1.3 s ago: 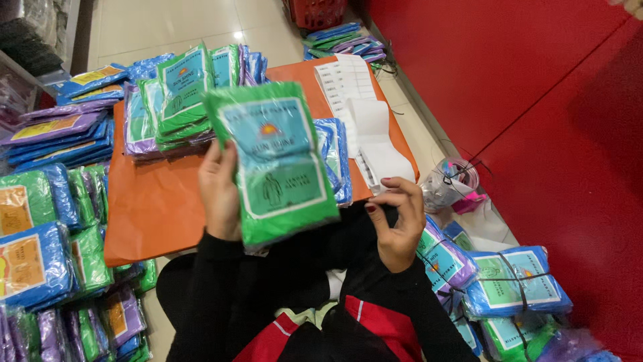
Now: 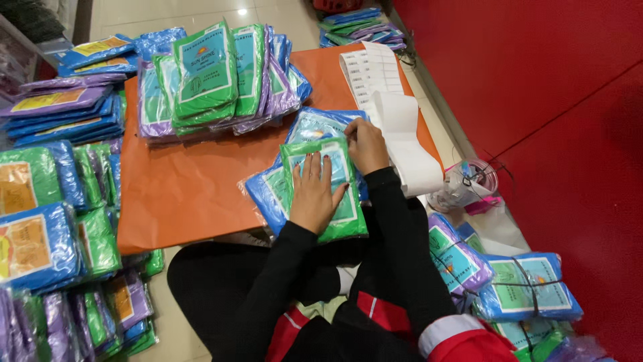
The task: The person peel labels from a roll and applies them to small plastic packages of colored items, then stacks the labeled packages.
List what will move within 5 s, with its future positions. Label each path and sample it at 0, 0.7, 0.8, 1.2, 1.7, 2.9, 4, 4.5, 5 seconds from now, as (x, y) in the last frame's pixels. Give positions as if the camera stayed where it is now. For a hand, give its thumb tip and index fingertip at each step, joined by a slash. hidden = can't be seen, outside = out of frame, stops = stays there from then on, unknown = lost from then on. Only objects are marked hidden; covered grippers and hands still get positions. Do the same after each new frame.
green plastic raincoat package: (323, 189) (329, 175) (312, 150) (226, 55) (230, 66) stops
blue plastic raincoat package: (273, 196) (273, 196) (273, 196) (273, 196) (273, 196) (273, 196) (273, 196) (273, 196) (345, 182)
white label roll strip: (394, 119) (394, 119) (394, 119) (394, 119) (394, 119) (415, 113) (417, 114) (416, 119) (406, 137)
small white barcode label: hidden hidden hidden hidden hidden hidden hidden (428, 209) (354, 148)
left hand: (349, 185)/(328, 160) (314, 179)/(305, 170) (290, 145)/(285, 139) (236, 63)/(219, 43) (400, 168)/(386, 156) (448, 125)/(452, 138) (454, 127)/(445, 129) (411, 158)/(393, 132) (352, 178)/(338, 145)
right hand: (350, 138)/(348, 132) (341, 178)/(357, 161) (364, 177)/(376, 161) (380, 191)/(383, 182) (441, 171)/(477, 146) (467, 148)/(472, 141) (460, 141)/(468, 144) (439, 214)/(440, 215) (363, 151)/(379, 144)

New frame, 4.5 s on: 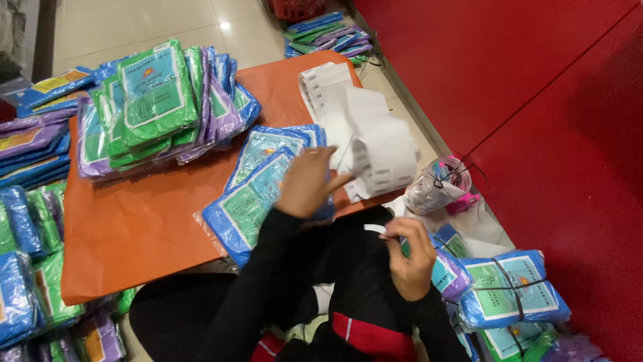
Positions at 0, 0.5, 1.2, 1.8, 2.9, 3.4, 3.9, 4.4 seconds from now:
blue plastic raincoat package: (257, 204) (267, 217) (265, 217) (262, 215) (136, 92) stops
white label roll strip: (362, 131) (352, 150) (352, 150) (352, 150) (352, 150) (359, 145) (350, 135) (347, 143)
small white barcode label: (375, 228) (295, 170) (289, 168) (275, 179) hidden hidden hidden hidden
left hand: (356, 175)/(337, 147) (297, 201)/(281, 167) (294, 200)/(277, 169) (239, 225)/(205, 203) (354, 246)/(351, 225) (372, 200)/(348, 169) (363, 173)/(355, 157) (287, 177)/(280, 153)
right hand: (387, 232)/(387, 234) (305, 172)/(321, 163) (297, 171)/(311, 159) (279, 220)/(304, 192) (402, 233)/(431, 201) (398, 208)/(418, 182) (381, 187)/(380, 188) (347, 232)/(348, 236)

